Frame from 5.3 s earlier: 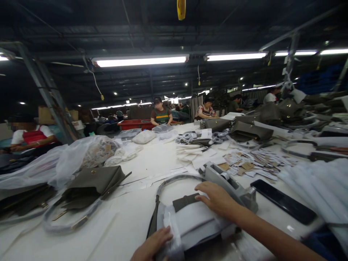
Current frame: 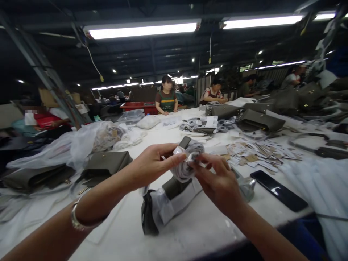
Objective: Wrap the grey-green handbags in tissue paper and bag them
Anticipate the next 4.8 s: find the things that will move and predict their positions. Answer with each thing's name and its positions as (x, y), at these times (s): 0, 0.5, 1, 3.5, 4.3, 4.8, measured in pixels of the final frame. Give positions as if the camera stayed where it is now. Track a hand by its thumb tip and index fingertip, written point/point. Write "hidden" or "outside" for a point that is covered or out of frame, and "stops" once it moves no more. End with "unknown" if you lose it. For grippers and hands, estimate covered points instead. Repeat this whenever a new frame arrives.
grey-green handbag wrapped in tissue paper: (171, 199) (171, 199) (172, 202) (189, 185) (184, 202) (185, 204)
coiled tissue-wrapped shoulder strap: (186, 161) (183, 175) (167, 172) (173, 165) (177, 165) (179, 164)
paper band strip: hidden hidden hidden (275, 159) (190, 171) (187, 167)
left hand: (187, 156)/(188, 162) (178, 178)/(183, 164) (167, 164)/(169, 165) (171, 161)/(166, 159) (179, 162)/(178, 162) (183, 164)/(183, 165)
right hand: (198, 173)/(189, 165) (193, 180)/(187, 192) (173, 166)/(167, 169) (267, 161)/(269, 160) (200, 173)/(196, 172) (191, 171)/(180, 171)

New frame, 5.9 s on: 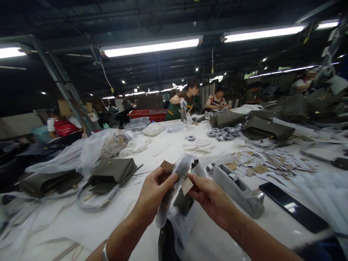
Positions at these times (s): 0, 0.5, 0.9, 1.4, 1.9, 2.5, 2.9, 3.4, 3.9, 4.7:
grey-green handbag wrapped in tissue paper: (181, 216) (180, 222) (178, 222) (190, 210) (183, 214) (185, 205) (186, 204) (184, 207) (183, 207) (181, 213)
coiled tissue-wrapped shoulder strap: (174, 183) (175, 171) (177, 171) (180, 168) (176, 176) (171, 175) (171, 175) (170, 174) (179, 177) (182, 175)
paper band strip: (185, 184) (179, 175) (176, 174) (179, 177) (176, 177) (169, 175) (170, 174) (169, 174) (180, 175) (182, 176)
piece of clear tape: hidden hidden hidden hidden hidden hidden (262, 193) (261, 200) (200, 186) (183, 178)
left hand: (178, 174)/(178, 168) (179, 178)/(179, 172) (175, 176)/(176, 170) (180, 189)/(179, 168) (181, 181)/(180, 172) (178, 174)/(169, 167) (179, 174)/(170, 166) (176, 176)/(168, 166) (180, 179)/(174, 170) (180, 181)/(176, 172)
right hand: (193, 173)/(182, 175) (184, 174)/(180, 175) (179, 175)/(180, 177) (184, 176)/(181, 183) (187, 178)/(180, 174) (250, 183)/(251, 190) (269, 193)/(265, 198) (265, 201)/(264, 205) (205, 194)/(200, 194) (188, 182)/(184, 180)

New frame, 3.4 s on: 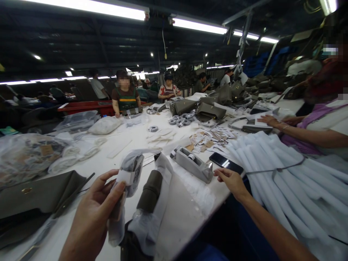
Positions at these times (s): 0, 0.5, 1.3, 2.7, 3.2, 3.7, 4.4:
coiled tissue-wrapped shoulder strap: (128, 175) (142, 174) (146, 170) (129, 180) (136, 184) stops
paper band strip: (126, 176) (143, 171) (145, 171) (126, 181) (137, 182) stops
piece of clear tape: (211, 168) (155, 183) (139, 177) hidden hidden hidden hidden
brown hang tag with string: hidden hidden hidden hidden (193, 141) (194, 124) (188, 135)
left hand: (127, 179)/(119, 169) (133, 182)/(127, 171) (134, 184)/(129, 173) (127, 183)/(121, 173) unknown
right hand: (213, 168)/(213, 171) (161, 190)/(157, 192) (145, 180)/(140, 180) (183, 151)/(178, 150) (188, 149)/(188, 146) (197, 123)/(195, 124) (192, 132)/(187, 130)

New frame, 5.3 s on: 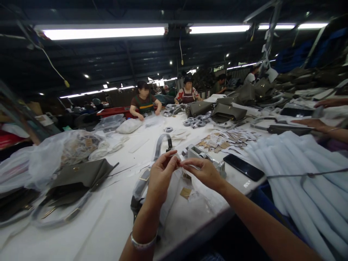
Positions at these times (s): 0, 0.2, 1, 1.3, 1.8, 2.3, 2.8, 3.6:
grey-green handbag wrapped in tissue paper: (150, 190) (150, 190) (150, 190) (150, 190) (150, 190) (156, 199) (147, 211) (147, 211)
brown hang tag with string: (186, 185) (187, 196) (179, 219) (181, 218) (189, 215) (174, 207) (167, 213) (165, 206)
left hand: (177, 156)/(177, 152) (173, 161)/(173, 154) (184, 190)/(183, 171) (172, 179)/(174, 167) (152, 174)/(155, 161) (146, 199)/(147, 202) (123, 198)/(126, 203) (126, 202)/(128, 191)
right hand: (184, 166)/(180, 164) (186, 169)/(181, 163) (180, 224)/(177, 205) (180, 215)/(175, 195) (175, 187)/(172, 190) (147, 189)/(145, 197) (149, 203)/(149, 188) (137, 197)/(132, 194)

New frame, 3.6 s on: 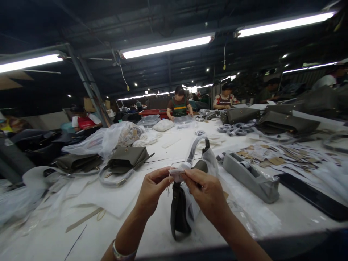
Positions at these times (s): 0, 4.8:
left hand: (175, 177)/(174, 170) (184, 137)/(182, 134)

